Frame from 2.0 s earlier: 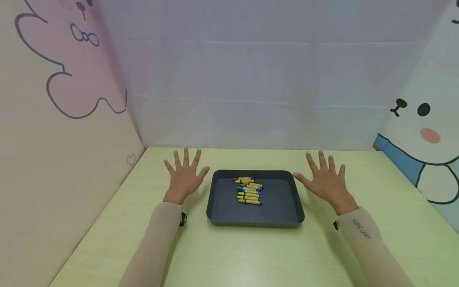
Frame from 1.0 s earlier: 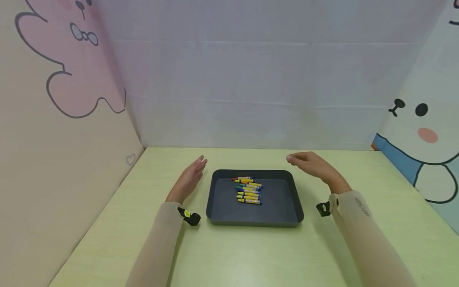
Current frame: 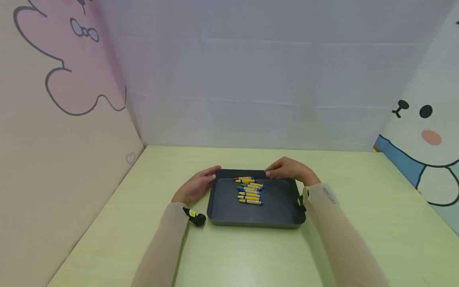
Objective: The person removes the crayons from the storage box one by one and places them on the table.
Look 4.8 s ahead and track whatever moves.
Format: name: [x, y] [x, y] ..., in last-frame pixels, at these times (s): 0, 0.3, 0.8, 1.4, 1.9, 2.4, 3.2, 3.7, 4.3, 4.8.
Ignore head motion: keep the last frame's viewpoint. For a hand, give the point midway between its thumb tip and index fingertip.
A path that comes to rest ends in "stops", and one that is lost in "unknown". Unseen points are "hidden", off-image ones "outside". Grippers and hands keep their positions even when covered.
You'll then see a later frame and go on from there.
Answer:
orange crayon: [253, 185] [253, 185] [253, 185] [253, 185] [254, 184] [257, 179] [274, 170] [287, 166] [299, 168] [303, 172]
right hand: [265, 173] [262, 176] [258, 183] [258, 186] [259, 184] [261, 180] [280, 170] [294, 167] [305, 168] [309, 172]

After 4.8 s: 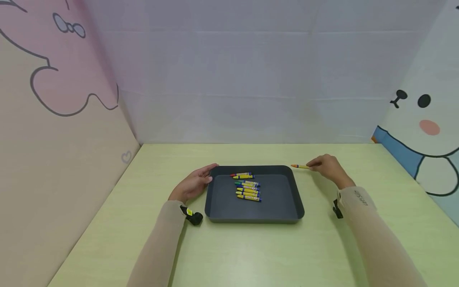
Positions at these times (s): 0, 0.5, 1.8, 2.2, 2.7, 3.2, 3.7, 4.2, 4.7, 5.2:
right hand: [307, 167] [306, 171] [308, 170] [308, 165] [295, 158] [275, 159] [264, 168] [257, 177] [255, 181] [254, 184]

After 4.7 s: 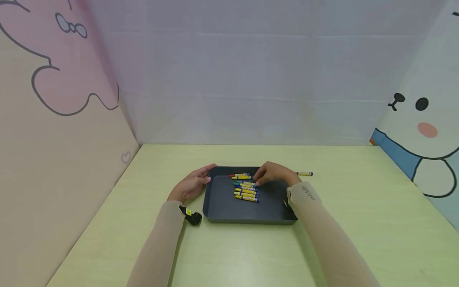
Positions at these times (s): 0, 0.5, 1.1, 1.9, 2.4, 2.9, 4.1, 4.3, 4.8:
gray crayon: [247, 186] [247, 186] [247, 185] [250, 183] [256, 176] [267, 170] [294, 166] [297, 168] [302, 173]
right hand: [253, 182] [253, 184] [253, 186] [256, 184] [262, 177] [273, 170] [299, 167] [303, 169] [307, 175]

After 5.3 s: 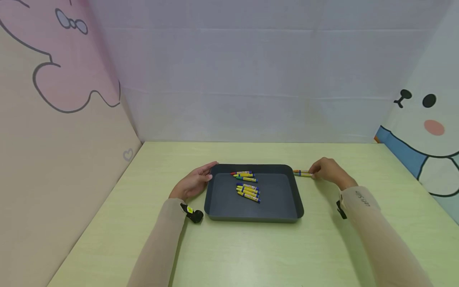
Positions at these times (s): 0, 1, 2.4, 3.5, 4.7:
right hand: [310, 175] [308, 170] [260, 170] [247, 187] [247, 189]

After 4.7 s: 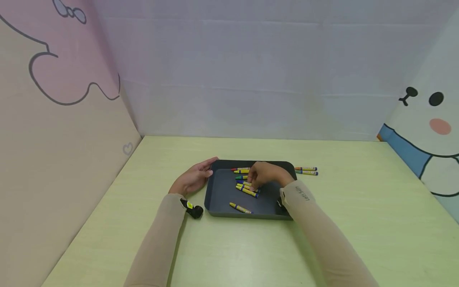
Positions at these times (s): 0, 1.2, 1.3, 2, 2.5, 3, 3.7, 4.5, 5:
blue crayon: [247, 183] [256, 170] [261, 168] [286, 164] [302, 167] [307, 171] [308, 174] stops
right hand: [248, 186] [258, 172] [261, 170] [287, 166] [302, 168] [308, 172] [308, 175] [309, 177] [309, 171]

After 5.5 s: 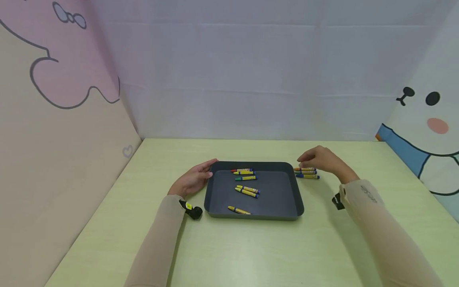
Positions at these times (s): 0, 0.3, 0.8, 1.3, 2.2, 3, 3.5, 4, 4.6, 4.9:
pale yellow crayon: [247, 188] [247, 188] [247, 188] [247, 188] [248, 189] [248, 189] [247, 189] [249, 188] [258, 181] [268, 178]
right hand: [297, 163] [286, 164] [265, 171] [251, 182] [247, 191] [248, 191] [247, 191] [249, 188] [260, 182] [270, 179]

